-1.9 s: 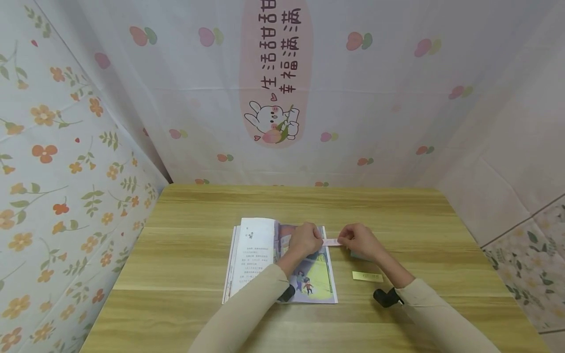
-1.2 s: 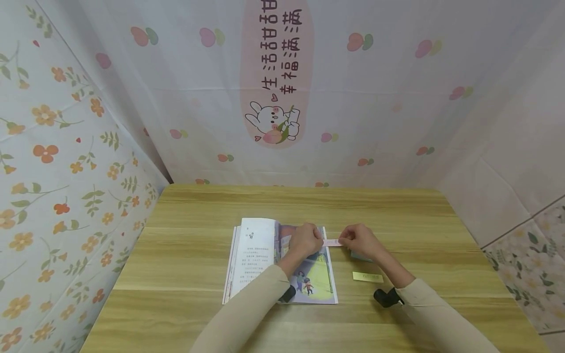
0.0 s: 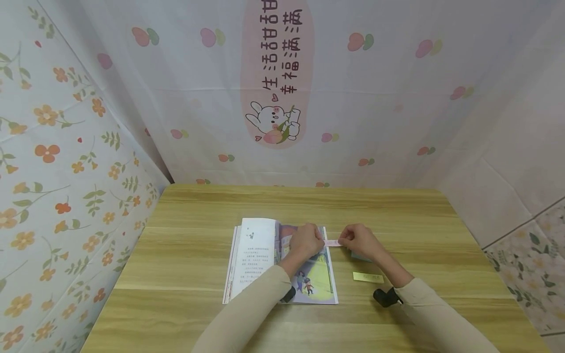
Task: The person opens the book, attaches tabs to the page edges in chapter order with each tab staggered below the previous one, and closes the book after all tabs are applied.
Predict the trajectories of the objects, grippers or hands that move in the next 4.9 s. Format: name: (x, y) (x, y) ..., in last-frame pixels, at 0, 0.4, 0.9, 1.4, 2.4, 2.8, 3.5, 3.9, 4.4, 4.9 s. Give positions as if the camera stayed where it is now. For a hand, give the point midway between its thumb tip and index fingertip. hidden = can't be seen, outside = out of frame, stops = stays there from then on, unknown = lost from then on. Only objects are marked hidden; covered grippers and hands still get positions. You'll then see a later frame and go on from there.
single pink sticky tab: (331, 243) (331, 243) (331, 243) (330, 244) (326, 240) (324, 239) (325, 237) (326, 237) (326, 234) (324, 232)
left hand: (322, 245) (322, 245) (322, 243) (323, 245) (320, 241) (320, 240) (318, 243) (300, 258) (295, 270) (295, 270)
right hand: (344, 243) (344, 243) (346, 242) (338, 243) (327, 241) (325, 240) stops

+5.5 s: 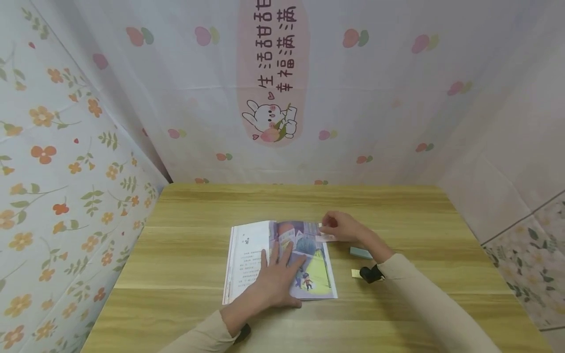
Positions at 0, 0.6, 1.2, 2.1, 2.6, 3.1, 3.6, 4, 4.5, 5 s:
illustrated book: (278, 261) (277, 262) (276, 261) (276, 260) (275, 261) (276, 260) (274, 256) (273, 255) (275, 251) (277, 249)
left hand: (306, 283) (301, 279) (298, 281) (286, 276) (289, 279) (285, 278) (282, 273) (286, 270) (280, 259) (261, 253)
right hand: (326, 229) (353, 229) (356, 233) (353, 239) (350, 242) (353, 245) (353, 247) (352, 252) stops

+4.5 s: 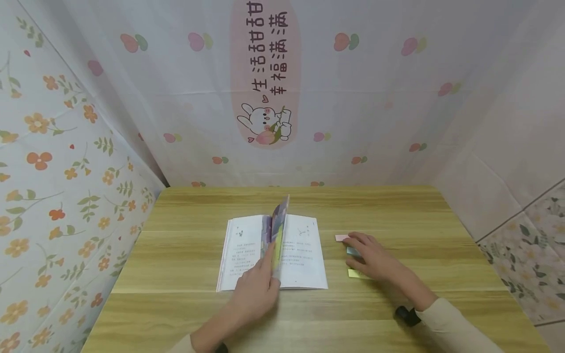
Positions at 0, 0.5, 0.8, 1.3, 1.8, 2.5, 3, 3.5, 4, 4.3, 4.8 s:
left hand: (276, 260) (257, 254) (259, 261) (272, 263) (276, 260) (279, 255) (281, 254) (294, 253) (269, 249) (256, 251) (235, 260)
right hand: (349, 253) (347, 253) (343, 253) (316, 258) (316, 269) (323, 264) (324, 255) (319, 253) (322, 250) (321, 254) (308, 275)

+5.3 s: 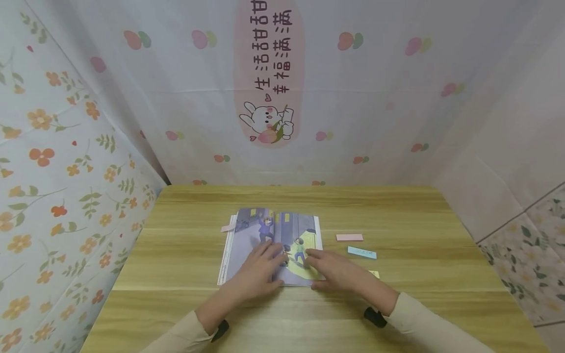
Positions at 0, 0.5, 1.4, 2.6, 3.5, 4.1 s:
left hand: (287, 270) (295, 275) (287, 269) (246, 248) (263, 262) (286, 270)
right hand: (311, 278) (318, 276) (312, 248) (314, 272) (316, 275) (331, 262)

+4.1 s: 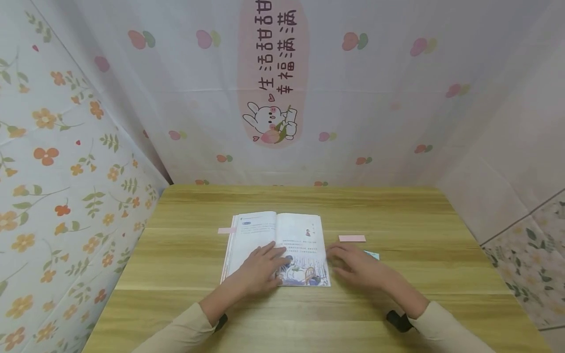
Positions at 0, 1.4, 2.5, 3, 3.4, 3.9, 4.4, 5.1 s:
blue sticky tab pad: (368, 255) (356, 254) (314, 258) (308, 264) stops
left hand: (288, 271) (290, 273) (312, 263) (307, 267) (306, 268) stops
right hand: (334, 263) (362, 258) (322, 262) (315, 266) (314, 267) (314, 270) (315, 268) (314, 266)

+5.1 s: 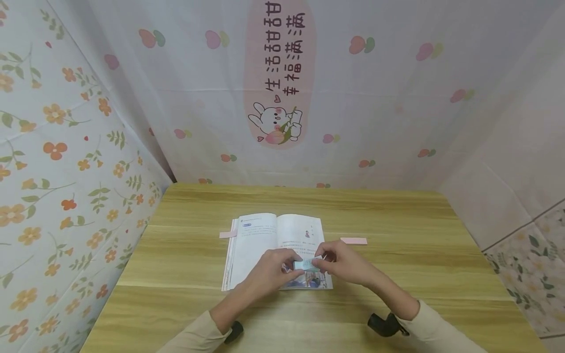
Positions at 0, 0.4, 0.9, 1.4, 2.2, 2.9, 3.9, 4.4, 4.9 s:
blue sticky tab pad: (307, 266) (307, 267) (308, 268) (307, 268) (304, 267) (309, 252) (351, 250) (357, 255) (360, 256)
single blue sticky tab: hidden (308, 264) (310, 262) (322, 252) (331, 247) (346, 238) (363, 222) stops
left hand: (305, 270) (305, 272) (307, 273) (306, 273) (304, 270) (310, 255) (352, 249) (357, 255) (349, 247)
right hand: (317, 267) (313, 265) (314, 265) (328, 255) (341, 249) (357, 240) (375, 225) stops

